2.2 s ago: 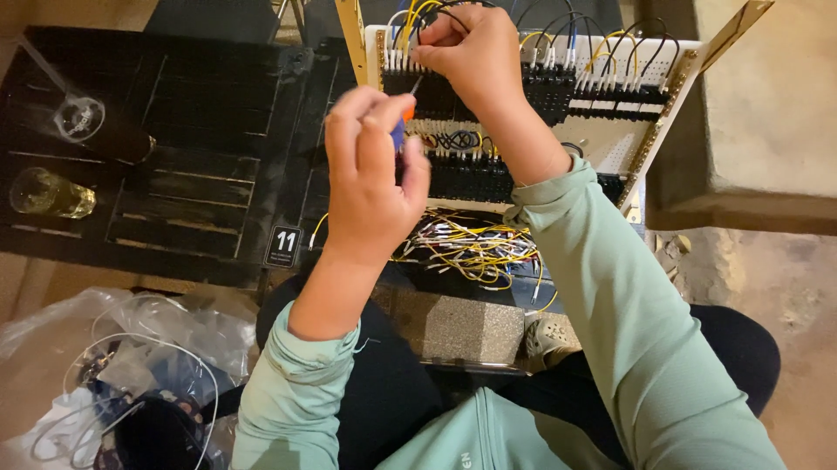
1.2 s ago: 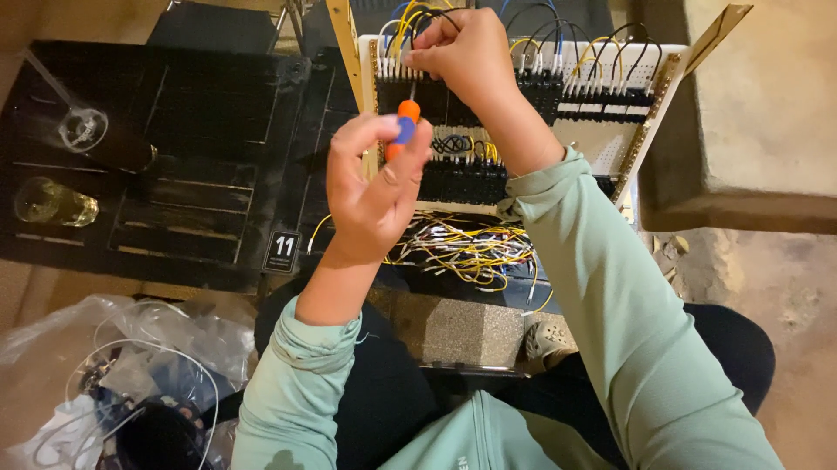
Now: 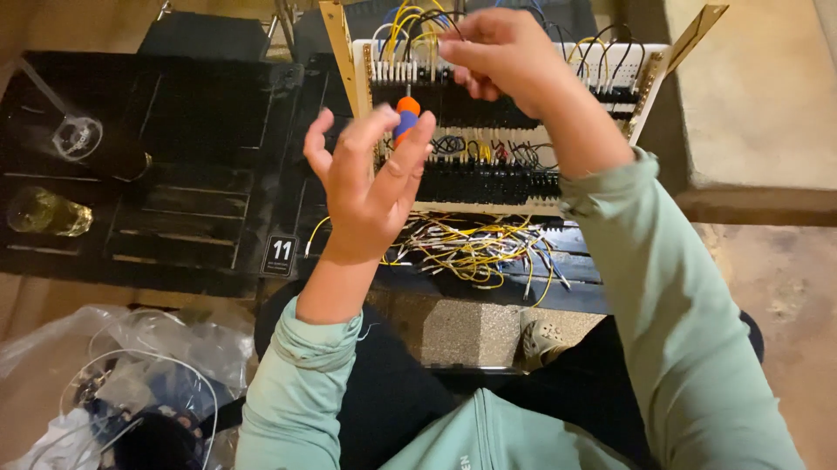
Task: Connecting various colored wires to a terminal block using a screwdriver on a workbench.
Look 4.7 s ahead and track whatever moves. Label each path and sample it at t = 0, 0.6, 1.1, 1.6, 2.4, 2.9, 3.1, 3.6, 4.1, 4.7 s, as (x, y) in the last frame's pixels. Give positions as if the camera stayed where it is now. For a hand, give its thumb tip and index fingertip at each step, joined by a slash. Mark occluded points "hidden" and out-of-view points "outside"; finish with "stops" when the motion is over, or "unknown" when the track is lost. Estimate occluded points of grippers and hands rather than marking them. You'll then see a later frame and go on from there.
orange and blue screwdriver: (407, 120) (426, 132) (465, 128) (482, 125) (492, 125) (487, 122) (482, 122) (482, 117) (493, 126) (498, 121)
black jumper wire: (433, 13) (442, 18) (449, 24) (450, 27) (453, 25) (451, 25) (451, 24) (453, 25) (452, 27) (450, 34)
left hand: (414, 136)/(425, 120) (440, 152)/(449, 148) (455, 157)/(474, 149) (493, 155)/(507, 135) (496, 148)/(485, 91) (492, 135)/(480, 86) (503, 130)/(453, 76) (485, 127)/(464, 58) (501, 145)/(481, 75) (510, 142)/(477, 63)
right hand: (440, 52)/(444, 52) (479, 60)/(482, 63) (485, 56)/(488, 58) (484, 61)/(485, 57) (484, 56)/(486, 54) (481, 58)/(487, 59) (479, 57)/(486, 59) (481, 57)/(485, 57) (483, 57)/(483, 54) (483, 65)/(481, 62)

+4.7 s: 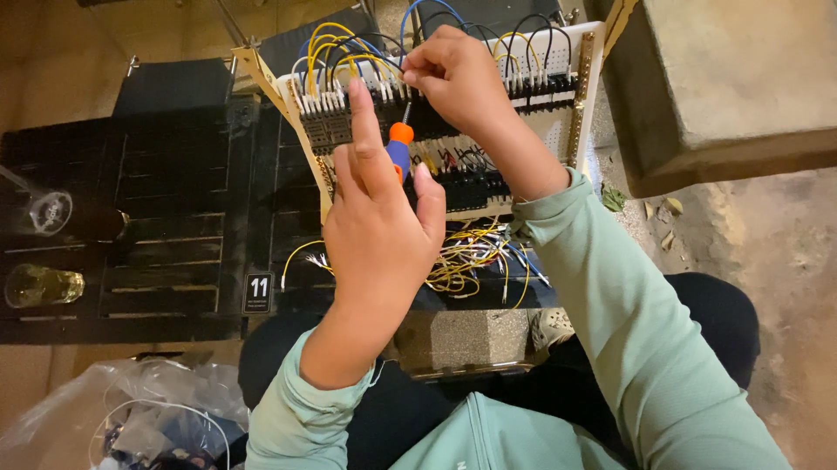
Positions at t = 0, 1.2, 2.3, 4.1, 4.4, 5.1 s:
orange and blue screwdriver: (398, 149) hidden hidden hidden (379, 177) (375, 283)
left hand: (420, 166)/(355, 98) (396, 151)/(399, 101) (403, 152)/(410, 110) (412, 135)/(414, 93) (405, 140)/(373, 123) (426, 278)/(422, 271)

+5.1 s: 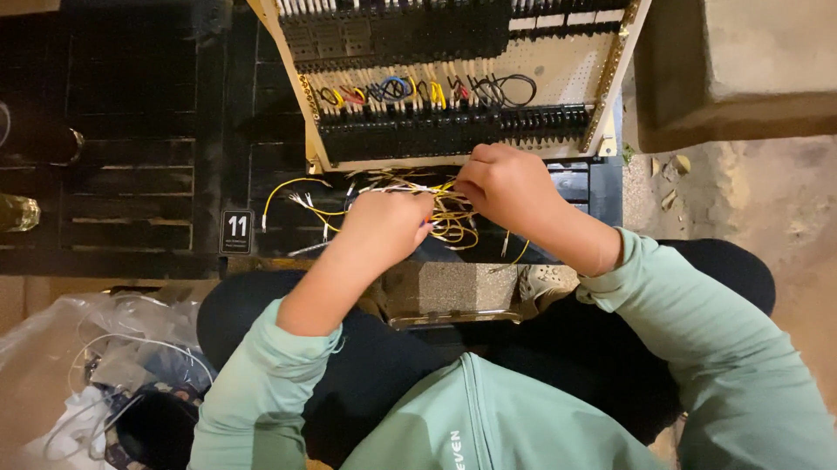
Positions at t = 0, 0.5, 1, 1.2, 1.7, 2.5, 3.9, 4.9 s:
orange and blue screwdriver: (366, 228) (385, 231) (406, 211) (409, 198) (409, 178) (394, 168) (397, 167) (379, 151)
yellow jumper wire: hidden (457, 172) (451, 171) (446, 170) (451, 157) (449, 140) (471, 99) (470, 79)
left hand: (422, 226)/(418, 218) (430, 214)/(424, 206) (427, 202)/(421, 199) (428, 197)/(422, 190) (421, 172)/(415, 169) (413, 156)/(416, 153) (434, 152)/(433, 128) (412, 122)/(406, 117)
right hand: (461, 181)/(466, 183) (455, 234)/(469, 227) (479, 208)/(481, 198) (470, 198)/(472, 186) (480, 155)/(477, 153) (486, 140)/(482, 134) (498, 137)/(500, 122) (514, 126)/(517, 94)

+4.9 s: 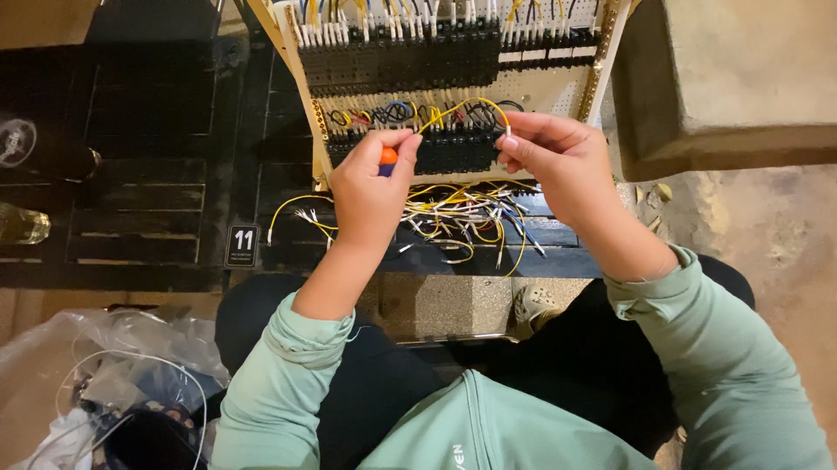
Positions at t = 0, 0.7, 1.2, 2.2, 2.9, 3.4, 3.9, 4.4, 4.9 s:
orange and blue screwdriver: (386, 163) (383, 156) (433, 195) (432, 187) (423, 199) (382, 163) (397, 171) (412, 178) (400, 185)
yellow jumper wire: (467, 102) (445, 101) (477, 92) (485, 86) (495, 98) (467, 97) (521, 131) (483, 79) (471, 115)
left hand: (416, 139)/(411, 134) (397, 127)/(402, 118) (463, 177)/(473, 163) (461, 163)/(468, 145) (452, 176)/(461, 165) (398, 137)/(402, 121) (466, 195)/(473, 189) (440, 153)/(442, 150) (428, 153)/(426, 159)
right hand: (506, 145)/(509, 117) (471, 176)/(474, 153) (505, 137)/(510, 109) (488, 162)/(496, 136) (529, 125)/(536, 101) (556, 119)/(532, 123) (528, 131)/(531, 105) (512, 142)/(517, 118) (470, 200)/(468, 183)

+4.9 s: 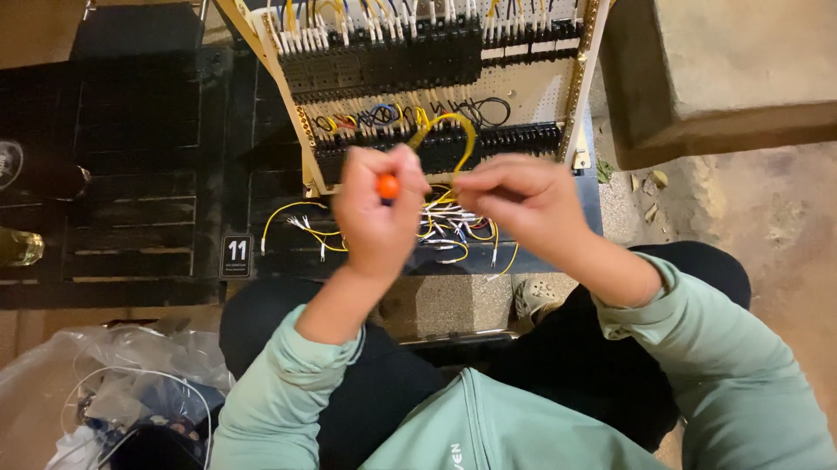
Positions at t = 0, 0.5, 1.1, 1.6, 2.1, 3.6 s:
orange and blue screwdriver: (387, 191) (389, 190) (397, 187) (425, 207) (448, 228) (431, 205)
yellow jumper wire: (455, 117) (454, 114) (461, 108) (497, 110) (548, 154) (536, 133)
left hand: (413, 158)/(412, 164) (413, 155)/(413, 160) (423, 156)/(425, 156) (454, 182)/(452, 179) (477, 197)/(478, 192) (461, 195)/(460, 189)
right hand: (459, 202)/(455, 186) (465, 204)/(466, 184) (465, 197)/(469, 174) (483, 177)/(491, 155) (481, 174)/(491, 157) (473, 165)/(473, 141)

